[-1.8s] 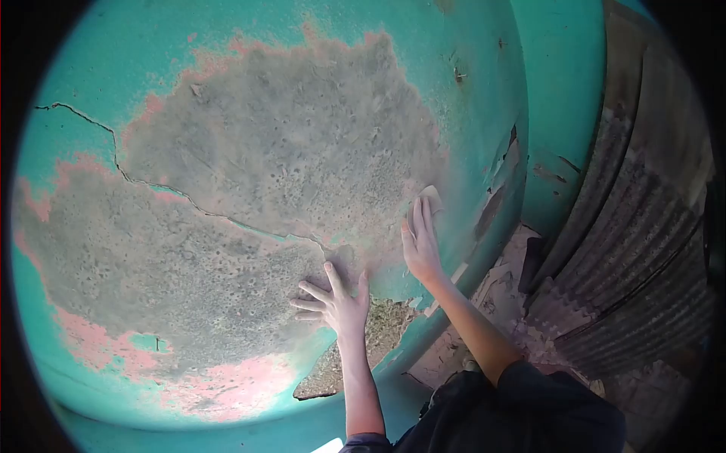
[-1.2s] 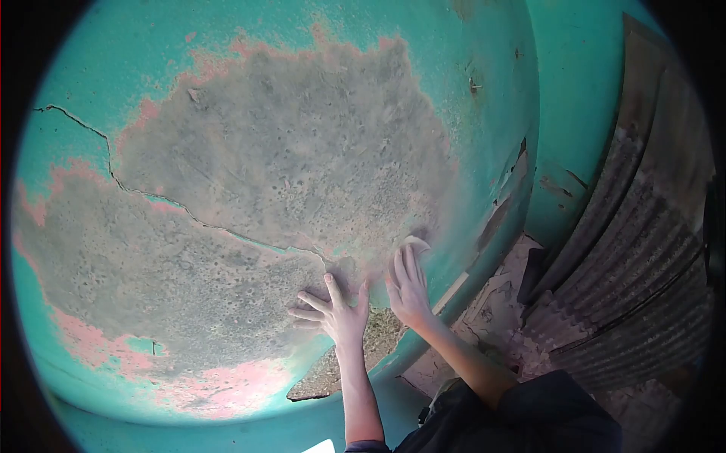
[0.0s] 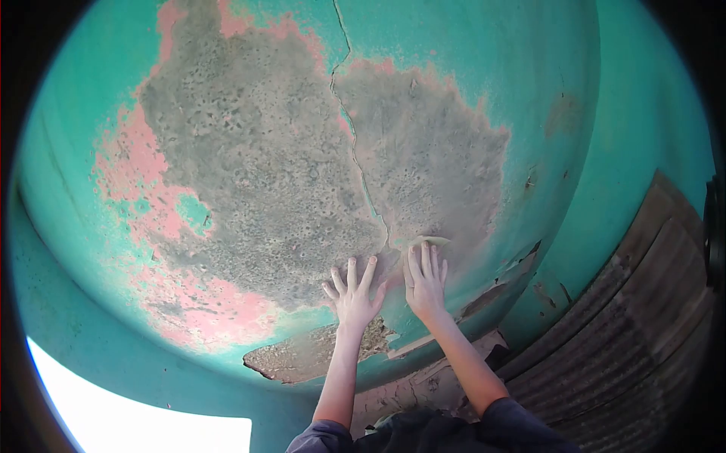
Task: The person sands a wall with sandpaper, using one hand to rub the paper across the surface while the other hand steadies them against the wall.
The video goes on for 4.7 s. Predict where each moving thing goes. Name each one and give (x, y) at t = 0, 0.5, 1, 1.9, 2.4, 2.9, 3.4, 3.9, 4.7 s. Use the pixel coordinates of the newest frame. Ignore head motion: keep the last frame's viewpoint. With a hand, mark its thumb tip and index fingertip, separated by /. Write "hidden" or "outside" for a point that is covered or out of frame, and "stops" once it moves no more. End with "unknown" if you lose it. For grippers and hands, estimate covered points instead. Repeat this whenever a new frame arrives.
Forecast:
sheet of sandpaper: (428, 249) (423, 244) (426, 239) (417, 259) (394, 278) (355, 286) (349, 305) (348, 291) (350, 308)
left hand: (383, 285)/(373, 259) (380, 288)/(361, 261) (379, 289)/(363, 261) (359, 302)/(339, 278) (312, 313)/(284, 292) (308, 317)/(264, 296) (309, 316)/(275, 296) (311, 318)/(267, 296) (312, 319)/(269, 297)
right hand: (408, 272)/(412, 247) (409, 266)/(408, 241) (415, 264)/(412, 241) (405, 281)/(405, 257) (376, 298)/(381, 273) (337, 308)/(342, 284) (335, 322)/(342, 302) (331, 307)/(339, 285) (336, 326)/(341, 305)

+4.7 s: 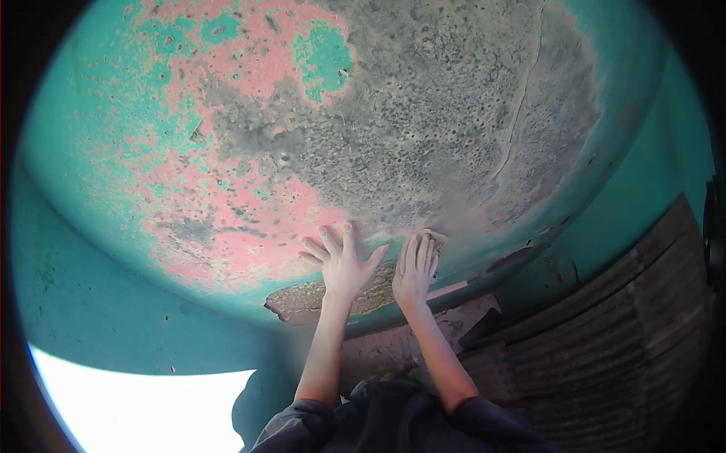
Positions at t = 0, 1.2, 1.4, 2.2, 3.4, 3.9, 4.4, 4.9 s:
sheet of sandpaper: (425, 242) (435, 223) (431, 231) (441, 229) (434, 237) (436, 241) (429, 229) (428, 240)
left hand: (382, 251)/(343, 219) (384, 250)/(345, 218) (383, 250)/(345, 218) (390, 258)/(354, 227) (409, 275)/(381, 252) (402, 277)/(376, 252) unknown
right hand: (404, 262)/(416, 237) (414, 247)/(427, 217) (416, 256)/(422, 228) (432, 253)/(426, 228) (436, 254)/(419, 237) (434, 256)/(420, 237) (420, 253)/(420, 222) (402, 260)/(420, 233)

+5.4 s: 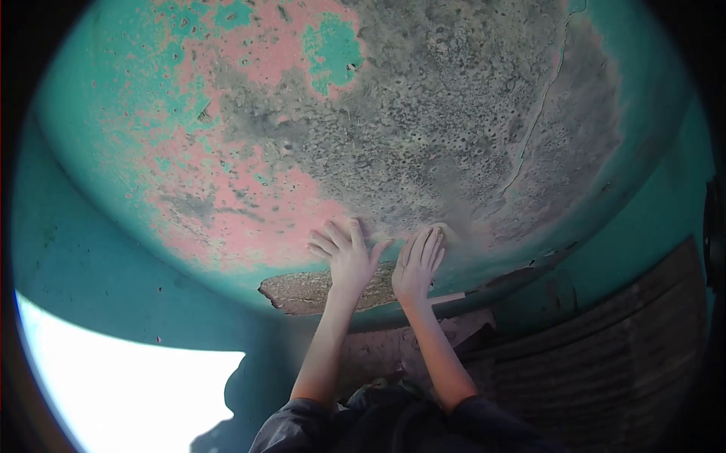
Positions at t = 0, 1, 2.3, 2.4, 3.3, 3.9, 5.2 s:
sheet of sandpaper: (432, 238) (428, 246) (442, 238) (461, 233) (432, 250) (447, 245) (429, 245)
right hand: (404, 253)/(427, 229) (416, 265)/(415, 240) (421, 257)/(435, 232) (425, 247)/(447, 226) (401, 256)/(428, 239) (416, 249)/(444, 237) (396, 259)/(417, 237)

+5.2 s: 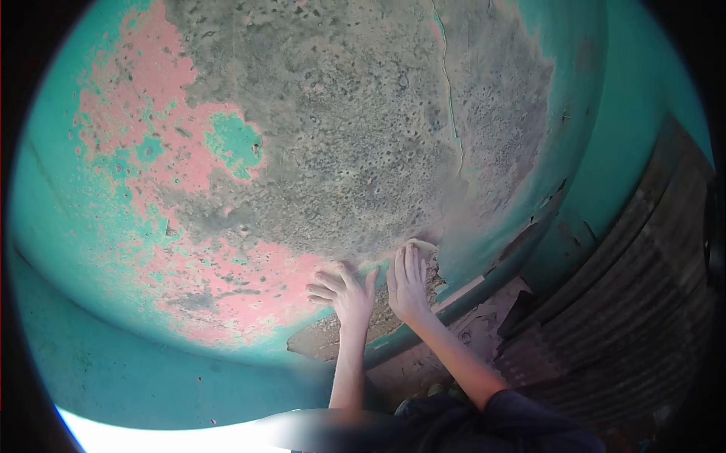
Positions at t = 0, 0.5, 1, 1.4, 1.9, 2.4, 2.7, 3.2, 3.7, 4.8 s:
sheet of sandpaper: (415, 253) (409, 228) (406, 196) (391, 179) (369, 216) (332, 243) (266, 213) (271, 251) (218, 257) (226, 321)
left hand: (374, 272)/(334, 260) (373, 272)/(336, 260) (382, 269)/(340, 258) (375, 260)/(339, 242) (334, 282)/(303, 265) (281, 293)/(249, 276) (263, 283)/(230, 264) (259, 301)/(219, 278) (266, 259)/(197, 245) (246, 305)/(218, 313)
right hand: (391, 278)/(400, 250) (394, 258)/(390, 229) (392, 232)/(379, 194) (380, 218)/(360, 177) (370, 245)/(339, 221) (327, 267)/(297, 241) (270, 253)/(235, 218) (278, 273)/(242, 250) (289, 236)/(254, 228) (268, 251)/(232, 244)

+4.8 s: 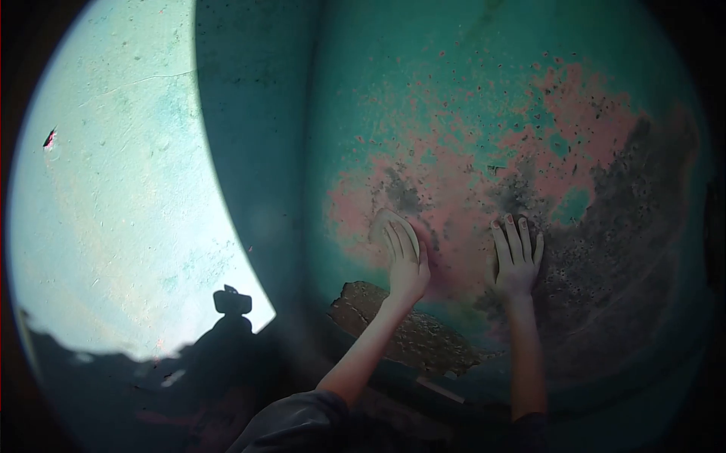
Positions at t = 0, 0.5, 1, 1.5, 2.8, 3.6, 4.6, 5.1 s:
sheet of sandpaper: (395, 232) (405, 255) (413, 263) (405, 256) (456, 303) (395, 280) (349, 240) (373, 219)
left hand: (423, 245)/(399, 221) (423, 266)/(399, 242) (435, 278)/(415, 252) (431, 262)/(407, 241) (476, 314)/(457, 293) (415, 284)/(394, 268) (376, 249)/(361, 232) (400, 228)/(379, 206)
right hand: (499, 252)/(498, 224) (498, 252)/(497, 226) (501, 255)/(499, 229) (519, 276)/(516, 251) (527, 282)/(527, 262) (485, 265)/(485, 241) (486, 264)/(486, 244) (488, 271)/(487, 248)

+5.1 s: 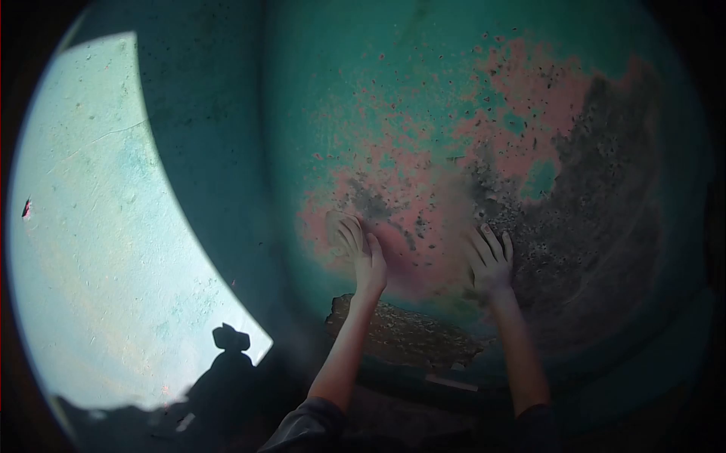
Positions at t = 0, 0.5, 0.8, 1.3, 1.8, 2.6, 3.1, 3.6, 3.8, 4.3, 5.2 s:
sheet of sandpaper: (345, 232) (360, 215) (402, 269) (383, 262) (361, 230) (425, 228) (469, 226) (493, 258) (495, 264) (558, 263) (631, 136)
left hand: (373, 235)/(349, 218) (402, 231)/(377, 205) (425, 285)/(412, 258) (409, 275)/(387, 253) (392, 241)/(368, 218) unknown
right hand: (468, 261)/(462, 238) (496, 264)/(492, 242) (498, 264)/(496, 243) (450, 246)/(446, 220) (450, 247)/(446, 221) (480, 272)/(476, 245) (507, 281)/(510, 249) (500, 296)/(498, 269) (499, 291)/(499, 264) (527, 277)/(557, 246) (611, 154)/(619, 116)

